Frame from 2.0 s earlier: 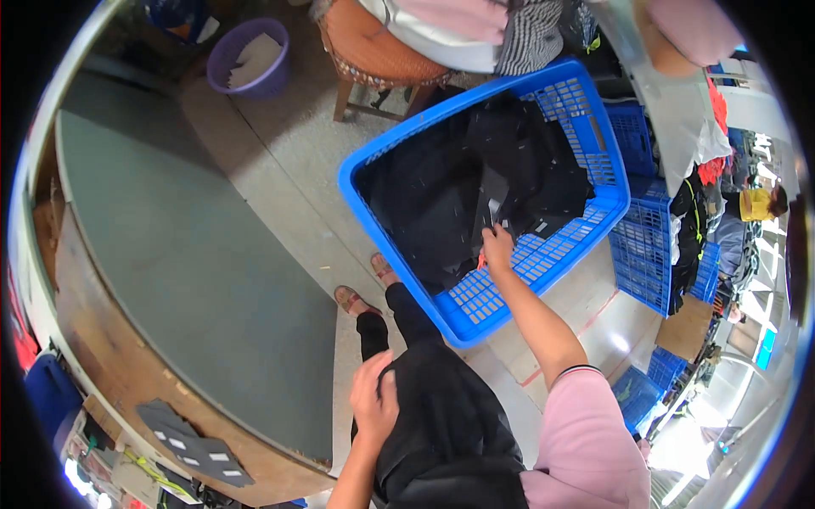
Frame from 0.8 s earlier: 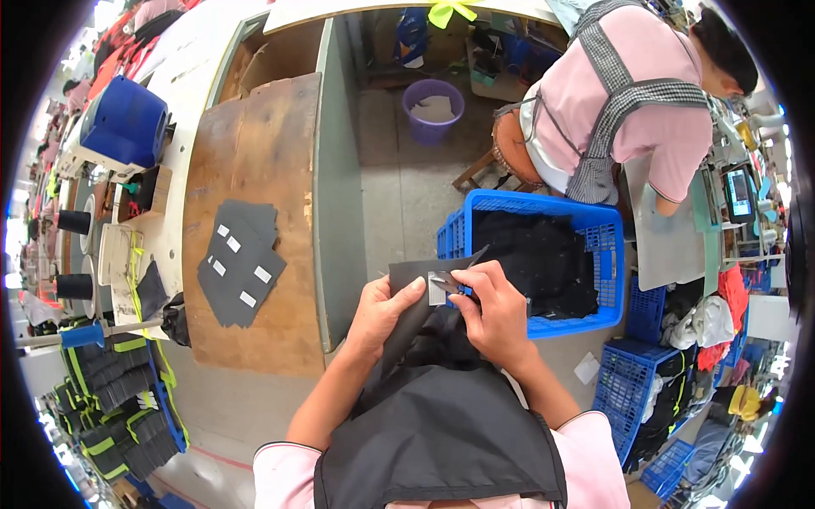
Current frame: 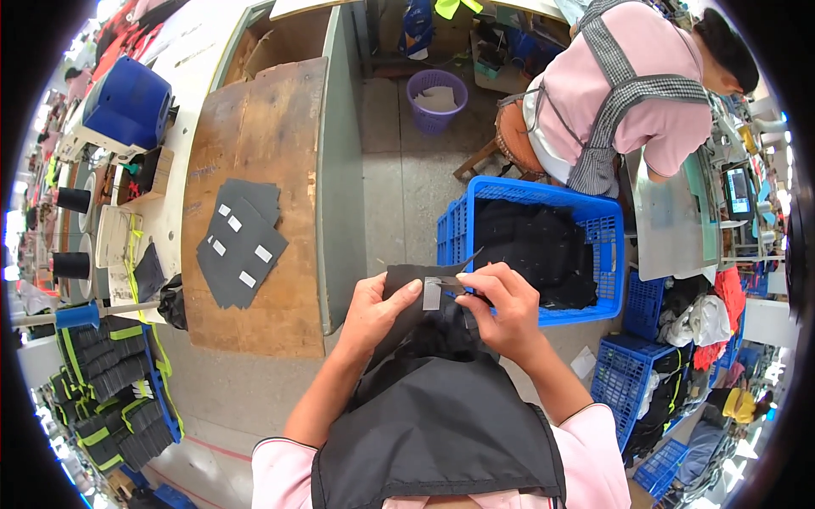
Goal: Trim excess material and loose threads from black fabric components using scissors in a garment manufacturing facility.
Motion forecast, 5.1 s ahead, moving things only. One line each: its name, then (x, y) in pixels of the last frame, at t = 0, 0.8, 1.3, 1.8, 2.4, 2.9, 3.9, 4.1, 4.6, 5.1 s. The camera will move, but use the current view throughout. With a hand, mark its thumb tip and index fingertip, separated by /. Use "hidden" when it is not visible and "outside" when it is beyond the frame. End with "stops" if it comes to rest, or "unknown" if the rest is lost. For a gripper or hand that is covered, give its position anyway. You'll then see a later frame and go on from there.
thread snips with orange cord: (456, 288) (441, 278) (481, 266) (449, 243) (430, 267) (437, 264) (435, 243) (440, 241) (410, 265) (413, 267)
black fabric piece with white patches: (410, 303) (406, 296) (395, 300) (413, 304) (399, 300) (398, 298) (422, 288) (407, 282) (397, 279) (397, 281)
left hand: (418, 283)/(424, 281) (408, 274)/(416, 272) (383, 266)/(390, 262) (408, 269)/(417, 267) (400, 268)/(409, 266) (395, 260)/(403, 259) (400, 257)/(408, 251) (389, 245)/(394, 250) (381, 247)/(388, 251) (380, 249)/(389, 253)
right hand: (463, 293)/(466, 278) (445, 288)/(449, 271) (459, 278)/(462, 268) (435, 260)/(441, 246) (441, 279)/(442, 262) (443, 267)/(446, 254) (411, 279)/(416, 255) (420, 256)/(433, 230) (420, 280)/(423, 261) (424, 281)/(426, 264)

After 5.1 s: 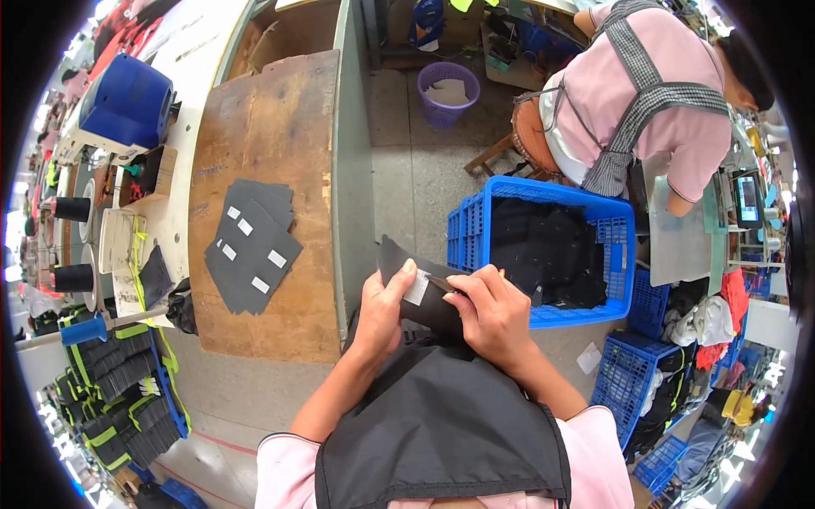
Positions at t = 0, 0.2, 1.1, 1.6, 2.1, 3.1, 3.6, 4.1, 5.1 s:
thread snips with orange cord: (443, 284) (450, 294) (485, 267) (491, 286) (466, 289) (462, 248) (520, 283) (511, 287) (480, 309)
black fabric piece with white patches: (423, 293) (422, 295) (417, 281) (441, 303) (435, 308) (411, 289) (248, 256) stops
left hand: (409, 264)/(416, 267) (410, 264)/(419, 272) (380, 245)/(365, 219) (425, 270)/(426, 278) (425, 272)/(429, 284) (380, 256)/(388, 269) (258, 228)/(232, 203) (426, 314)/(429, 282) (467, 239)/(472, 234)
right hand: (453, 297)/(458, 281) (454, 298)/(459, 283) (460, 285)/(458, 276) (478, 291)/(490, 265) (471, 297)/(475, 280) (466, 259)/(467, 245) (520, 269)/(515, 274) (508, 276)/(517, 280) (485, 307)/(483, 281)

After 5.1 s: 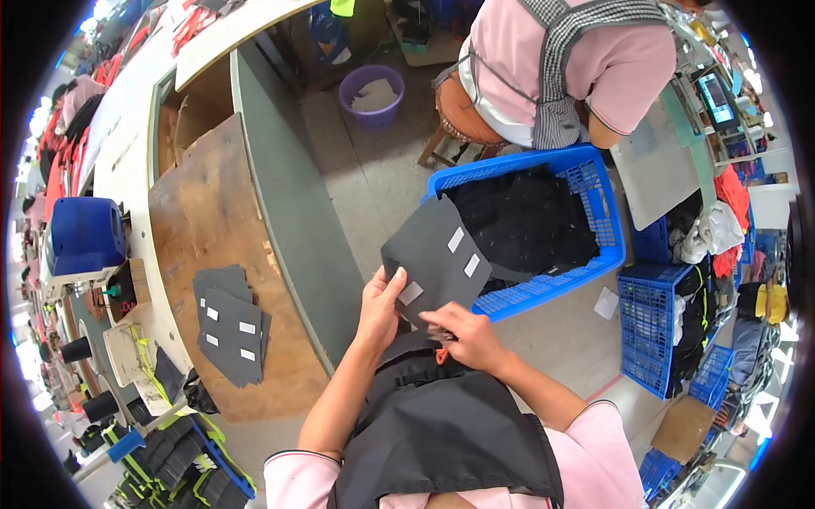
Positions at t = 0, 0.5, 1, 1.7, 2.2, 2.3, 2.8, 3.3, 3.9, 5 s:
thread snips with orange cord: (439, 333) (448, 230) (388, 298) (428, 279) (424, 309) (419, 314) (413, 314) (413, 328) (422, 303) (437, 298)
black fabric piece with white patches: (436, 258) (398, 291) (357, 311) (394, 338) (390, 342) (384, 345) (371, 351) (364, 357) (363, 362) (385, 359)
left hand: (403, 270)/(410, 260) (361, 307)/(371, 291) (357, 328)/(329, 282) (375, 299)/(382, 299) (386, 308)/(391, 301) (382, 310)/(388, 304) (376, 315)/(382, 315) (364, 315)/(370, 310) (358, 329)/(365, 326) (384, 325)/(388, 323)
right hand: (447, 328)/(433, 306) (427, 249)/(416, 234) (390, 308)/(384, 293) (413, 299)/(420, 265) (435, 319)/(431, 300) (431, 319)/(426, 304) (421, 322)/(414, 310) (414, 329)/(410, 314) (418, 312)/(412, 294) (426, 320)/(426, 290)

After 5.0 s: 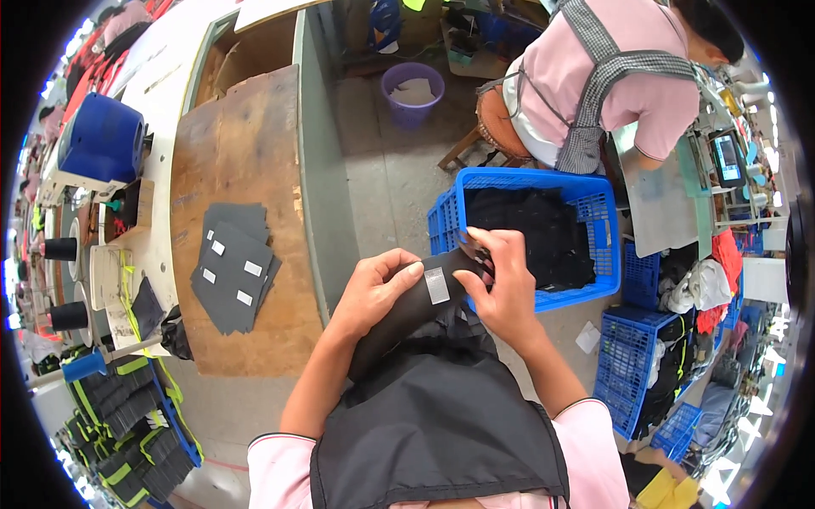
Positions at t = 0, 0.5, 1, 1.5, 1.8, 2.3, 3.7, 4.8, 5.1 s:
thread snips with orange cord: (479, 252) (451, 289) (490, 248) (473, 227) (454, 251) (436, 286) (463, 255) (486, 239) (454, 270)
black fabric piece with white patches: (414, 305) (407, 315) (405, 299) (386, 248) (444, 266) (415, 295) (412, 298) (424, 297) (406, 288)
left hand: (422, 270)/(422, 272) (423, 275)/(427, 284) (411, 254)/(419, 264) (315, 244)/(322, 227) (402, 259)/(394, 234) (397, 264)/(405, 275) (374, 267)/(380, 275) (411, 272)/(416, 265) (407, 261)/(414, 264)
right hand: (463, 273)/(471, 241) (466, 299)/(464, 282) (472, 267)/(479, 238) (444, 239)/(443, 236) (436, 265)/(430, 259) (441, 296)/(446, 276) (451, 261)/(438, 255) (468, 247)/(470, 246) (458, 278)/(461, 255)

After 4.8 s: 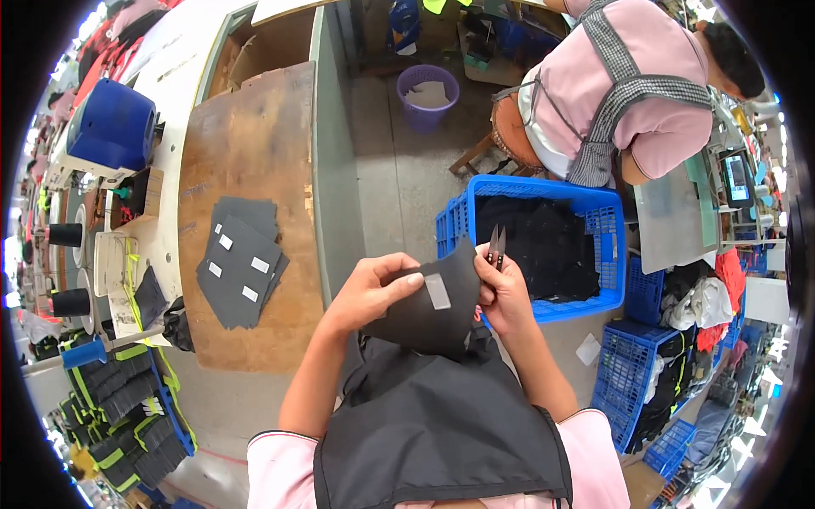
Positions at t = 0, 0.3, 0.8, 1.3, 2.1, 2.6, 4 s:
thread snips with orange cord: (495, 251) (463, 280) (446, 281) (444, 285) (442, 283) (451, 275) (521, 246)
black fabric piece with white patches: (430, 305) (414, 296) (408, 307) (400, 312) (393, 318) (391, 320) (234, 260)
left hand: (420, 280)/(424, 273) (416, 269)/(422, 273) (416, 273)/(425, 277) (409, 269)/(416, 275) (405, 274)/(413, 283) (396, 275)/(406, 284) (410, 302)/(407, 274)
right hand: (477, 257)/(479, 256) (466, 289)/(470, 266) (456, 288)/(456, 272) (449, 292)/(450, 275) (451, 290)/(451, 276) (447, 284)/(446, 266) (517, 246)/(527, 243)

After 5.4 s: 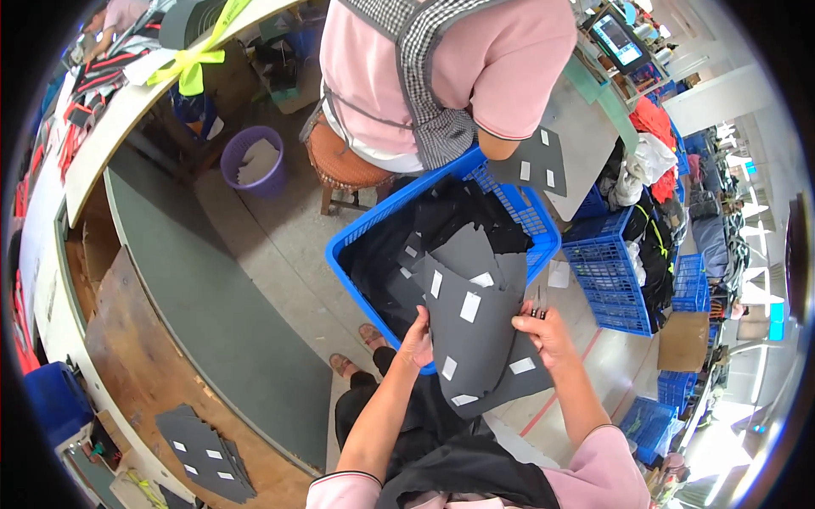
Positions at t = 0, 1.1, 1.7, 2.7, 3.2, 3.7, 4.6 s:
thread snips with orange cord: (537, 312) (463, 281) (512, 285) (453, 291) (457, 248) (443, 257) hidden
bunch of black fabric pieces: (478, 321) (429, 283) (464, 296) (440, 252) (407, 287) (407, 323) (411, 302)
bunch of black fabric pieces: hidden hidden hidden hidden (450, 236) (433, 238) (481, 252)
left hand: (421, 306)/(452, 308) (418, 277)/(406, 280) (407, 269)/(406, 268) (432, 288)/(420, 280) (412, 308)/(403, 301) (410, 339)/(406, 339) (410, 314)/(403, 309)
right hand: (511, 319)/(517, 314) (452, 281)/(455, 280) (494, 282)/(500, 283) (441, 286)/(448, 285) (442, 248)/(456, 243) (411, 254)/(435, 233) (501, 263)/(503, 253)

